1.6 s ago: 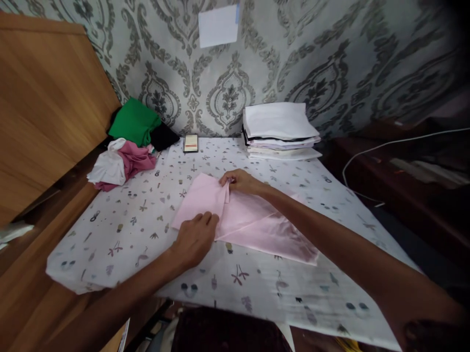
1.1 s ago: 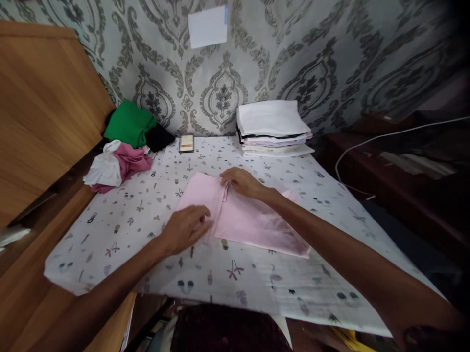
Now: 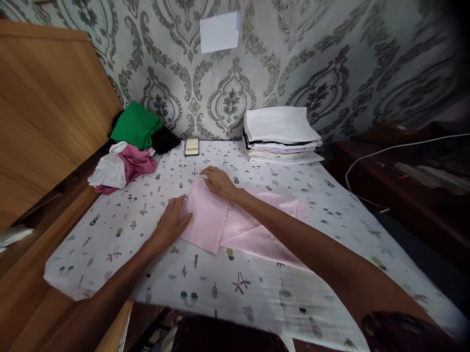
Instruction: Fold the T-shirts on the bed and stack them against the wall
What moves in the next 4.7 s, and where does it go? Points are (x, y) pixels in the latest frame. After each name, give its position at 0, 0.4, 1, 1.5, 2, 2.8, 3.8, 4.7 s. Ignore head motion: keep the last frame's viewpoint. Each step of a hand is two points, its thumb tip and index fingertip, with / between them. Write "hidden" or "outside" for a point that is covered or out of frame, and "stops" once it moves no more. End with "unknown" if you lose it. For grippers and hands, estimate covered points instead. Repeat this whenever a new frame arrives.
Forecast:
light pink T-shirt: (235, 221) (236, 223) (242, 219) (285, 222) (282, 222) (284, 231) (282, 225) (287, 227)
left hand: (190, 212)/(187, 196) (187, 224)/(180, 224) (205, 228)/(196, 225) (278, 255)/(282, 259) (304, 274)/(306, 275) (296, 275)/(296, 243) (274, 197)/(269, 183) (297, 193)/(295, 184)
right hand: (207, 179)/(199, 174) (204, 182)/(193, 184) (212, 170)/(204, 173) (284, 176)/(280, 176) (305, 199)/(292, 195) (245, 200)/(237, 189) (257, 245)/(253, 220) (257, 246)/(254, 220)

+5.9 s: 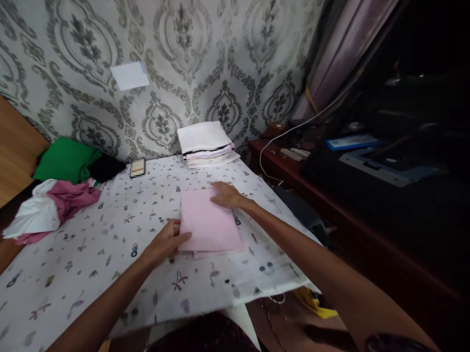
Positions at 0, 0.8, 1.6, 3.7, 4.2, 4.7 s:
light pink T-shirt: (209, 221) (188, 220) (197, 134) (202, 135) stops
dark pink garment: (72, 197) (72, 197) (72, 197) (61, 189) (25, 183) (52, 203)
left hand: (190, 230)/(184, 223) (172, 216)/(171, 207) (185, 140)/(182, 132) (58, 170)/(55, 172) outside (114, 190)/(114, 192)
right hand: (213, 197)/(210, 186) (204, 205)/(207, 203) (204, 130)/(207, 122) unknown

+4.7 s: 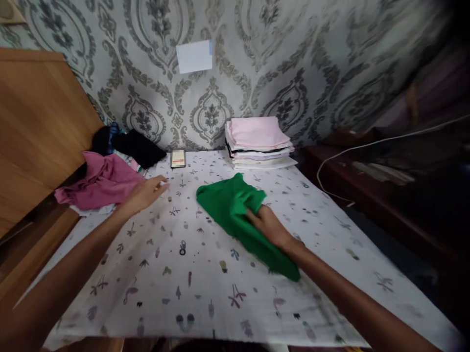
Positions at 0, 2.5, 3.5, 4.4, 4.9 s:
green polo shirt: hidden (231, 239) (224, 253) (226, 256) (225, 257)
left hand: (166, 183)/(162, 184) (182, 318)/(186, 310) (173, 187)/(168, 188) (204, 178)/(202, 182) (212, 174)/(211, 174)

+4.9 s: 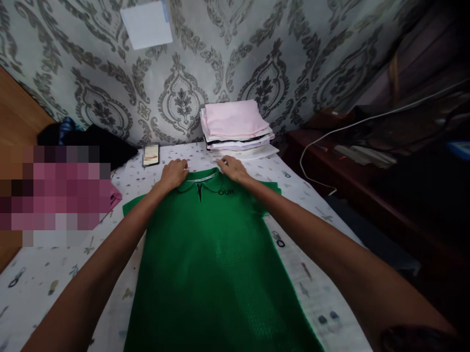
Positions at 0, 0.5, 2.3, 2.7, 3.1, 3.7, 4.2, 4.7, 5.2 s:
green polo shirt: (211, 256) (214, 259) (210, 257) (219, 262) (228, 261) (221, 258) (224, 265) (225, 281) (229, 275)
left hand: (187, 170)/(187, 170) (212, 176)/(210, 178) (139, 203)/(131, 200) (151, 186)/(148, 176) (205, 200)/(204, 186) (184, 213)/(184, 197) (196, 299)/(193, 261) (247, 238)/(246, 223) (272, 190)/(278, 180)
right hand: (218, 161)/(219, 165) (261, 185)/(267, 187) outside/(133, 349) (174, 349)/(159, 331) outside/(169, 337) outside outside (310, 348)/(304, 326) (306, 341)/outside

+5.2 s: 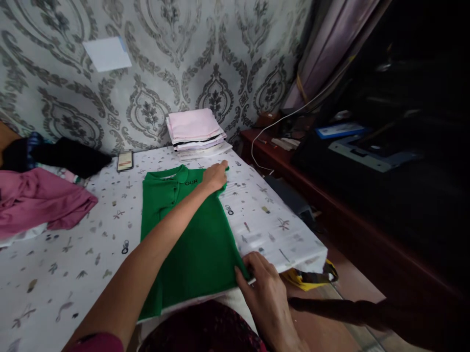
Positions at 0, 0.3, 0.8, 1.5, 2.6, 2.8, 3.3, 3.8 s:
green polo shirt: (192, 240) (181, 240) (176, 238) (179, 238) (176, 231) (175, 231) (174, 232) (178, 237)
left hand: (223, 175)/(227, 167) (165, 178)/(163, 167) (169, 189)/(169, 184) (195, 181)/(198, 173) (217, 242)/(219, 215) (215, 264)/(220, 241) (195, 304)/(191, 309) (176, 194)/(176, 183)
right hand: (240, 265)/(242, 272) (236, 280)/(223, 276) (228, 284)/(213, 284) (227, 289)/(213, 288) (235, 295)/(218, 292) (233, 292)/(222, 282) (223, 289)/(215, 287) (185, 207)/(180, 199)

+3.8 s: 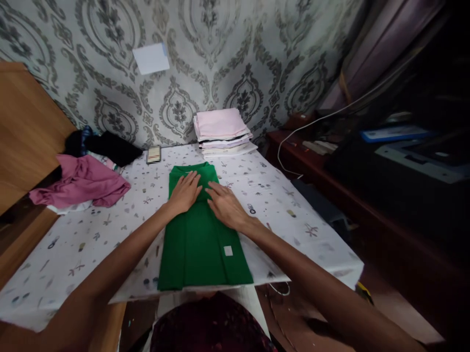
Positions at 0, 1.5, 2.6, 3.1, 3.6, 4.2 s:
left hand: (201, 188)/(201, 178) (165, 243)/(167, 243) (167, 182)/(166, 178) (160, 225)/(168, 225) (190, 204)/(189, 191) (180, 225)/(176, 232)
right hand: (210, 200)/(204, 192) (195, 220)/(188, 212) (216, 180)/(223, 174) (241, 220)/(229, 220) (200, 205)/(198, 194) (217, 223)/(224, 230)

